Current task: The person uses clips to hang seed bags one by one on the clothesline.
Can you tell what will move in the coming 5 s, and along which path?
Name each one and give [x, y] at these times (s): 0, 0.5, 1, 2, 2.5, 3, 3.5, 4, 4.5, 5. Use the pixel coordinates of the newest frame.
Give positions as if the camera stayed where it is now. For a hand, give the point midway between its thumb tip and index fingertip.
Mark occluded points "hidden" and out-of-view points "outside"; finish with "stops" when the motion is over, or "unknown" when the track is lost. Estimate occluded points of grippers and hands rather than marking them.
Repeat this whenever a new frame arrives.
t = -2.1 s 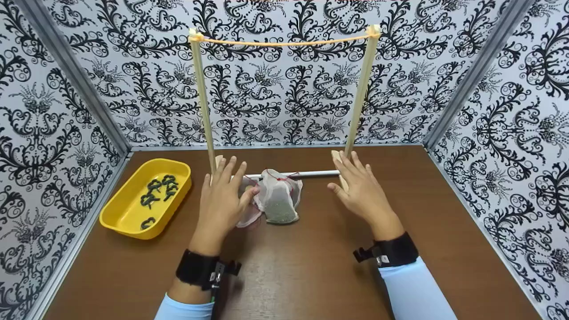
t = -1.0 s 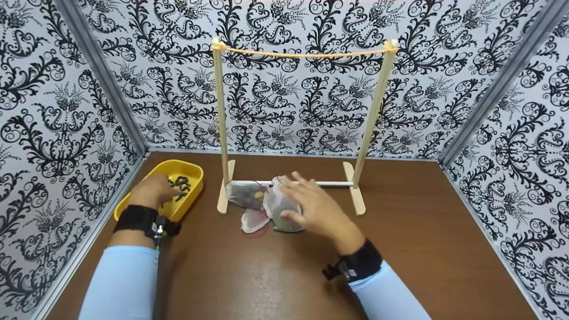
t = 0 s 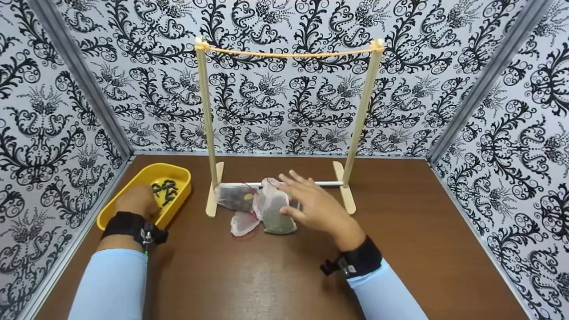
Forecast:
mesh bag of green seeds: [276, 212] [276, 212] [276, 212] [276, 212] [281, 212] [282, 212] [280, 192] [258, 167] [232, 111] [236, 89]
dark green clip: hidden [195, 160] [278, 176] [301, 179] [309, 178] [310, 179] [311, 179] [306, 178] [292, 95] [252, 42]
left hand: [152, 215] [203, 162] [284, 177] [278, 180] [274, 201] [275, 200] [276, 183] [254, 153] [228, 93] [228, 65]
right hand: [279, 198] [313, 179] [301, 186] [307, 181] [315, 179] [316, 179] [317, 179] [314, 177] [301, 95] [258, 35]

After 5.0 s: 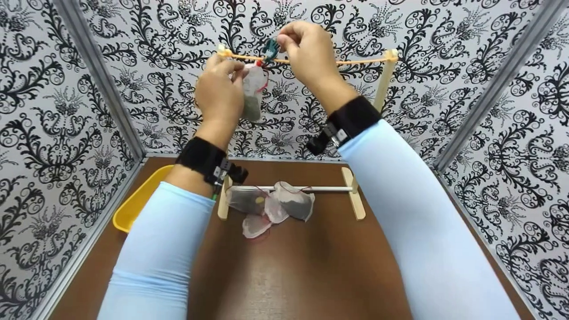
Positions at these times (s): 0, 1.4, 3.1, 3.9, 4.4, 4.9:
mesh bag of green seeds: [253, 94] [253, 111] stops
dark green clip: [270, 50] [250, 86] stops
dark green clip: [185, 186] [185, 186] [185, 186] [185, 186] [185, 191] [185, 158]
left hand: [247, 71] [242, 104] [176, 212] [179, 204] [182, 203] [189, 167]
right hand: [279, 43] [316, 106] [360, 213] stops

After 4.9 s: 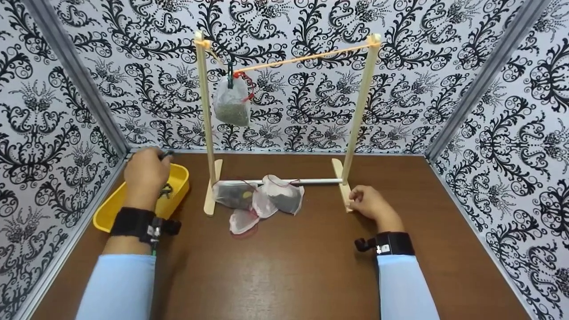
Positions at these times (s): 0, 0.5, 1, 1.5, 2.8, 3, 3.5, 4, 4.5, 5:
mesh bag of white seeds: [263, 204] [263, 204] [263, 204] [263, 204] [265, 206] [264, 203] [263, 192] [270, 158] [266, 107] [261, 97]
dark green clip: [165, 154] [238, 163] [272, 174] [283, 177] [306, 178] [308, 176] [310, 174] [315, 170] [313, 135] [281, 58]
left hand: [172, 162] [239, 165] [270, 177] [282, 180] [260, 208] [259, 200] [264, 178] [262, 140] [258, 83] [257, 75]
right hand: [352, 206] [351, 206] [354, 196] [312, 170] [314, 179] [316, 178] [319, 175] [324, 170] [322, 138] [290, 57]

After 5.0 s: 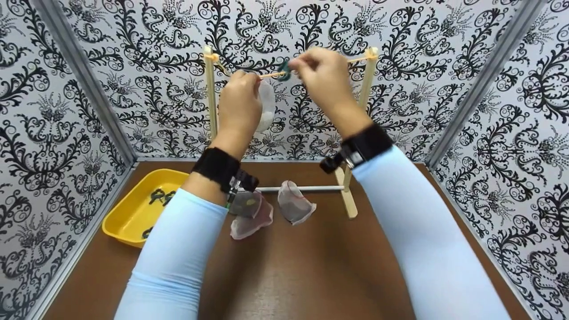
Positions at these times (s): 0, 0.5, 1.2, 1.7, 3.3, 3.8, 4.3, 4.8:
mesh bag of white seeds: [265, 107] [272, 108] [276, 122] stops
dark green clip: [284, 70] [276, 78] [275, 94] stops
dark green clip: [147, 233] [147, 233] [147, 233] [147, 233] hidden hidden [216, 174] [263, 185]
left hand: [262, 86] [266, 85] [270, 99] [255, 113] [159, 236] [160, 208] [222, 180] [265, 180]
right hand: [293, 70] [281, 71] [283, 86] [339, 142] [354, 208] stops

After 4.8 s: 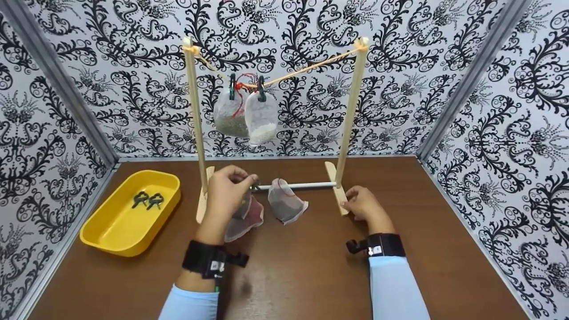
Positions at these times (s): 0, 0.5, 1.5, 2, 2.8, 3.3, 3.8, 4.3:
mesh bag of dark seeds: [244, 207] [244, 207] [244, 207] [241, 204] [247, 204] [252, 198] [285, 152] [285, 116]
dark green clip: [252, 185] [264, 187] [284, 189] [293, 184] [297, 183] [304, 179] [311, 171] [312, 148]
left hand: [254, 180] [262, 182] [282, 188] [238, 193] [224, 200] [250, 178] [279, 137] [281, 97]
right hand: [346, 204] [339, 193] [292, 193] [303, 188] [307, 183] [315, 178] [322, 171] [326, 148]

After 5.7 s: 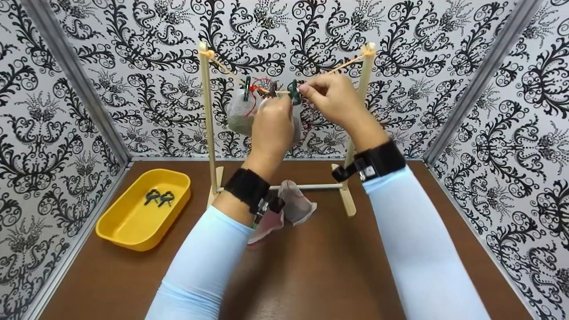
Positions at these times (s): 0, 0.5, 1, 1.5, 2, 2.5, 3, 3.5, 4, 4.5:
dark green clip: [165, 198] [165, 198] [165, 198] [165, 198] [171, 197] [171, 199] [187, 183] [205, 164] [251, 180] [277, 181]
left hand: [290, 108] [283, 136] [229, 162] [161, 194] [170, 204] [169, 207] [166, 181] [209, 162] [254, 176] [272, 178]
right hand: [303, 92] [337, 148] [347, 194] [351, 207] [352, 208] [352, 208] [352, 208] [351, 208] [352, 208] [318, 182]

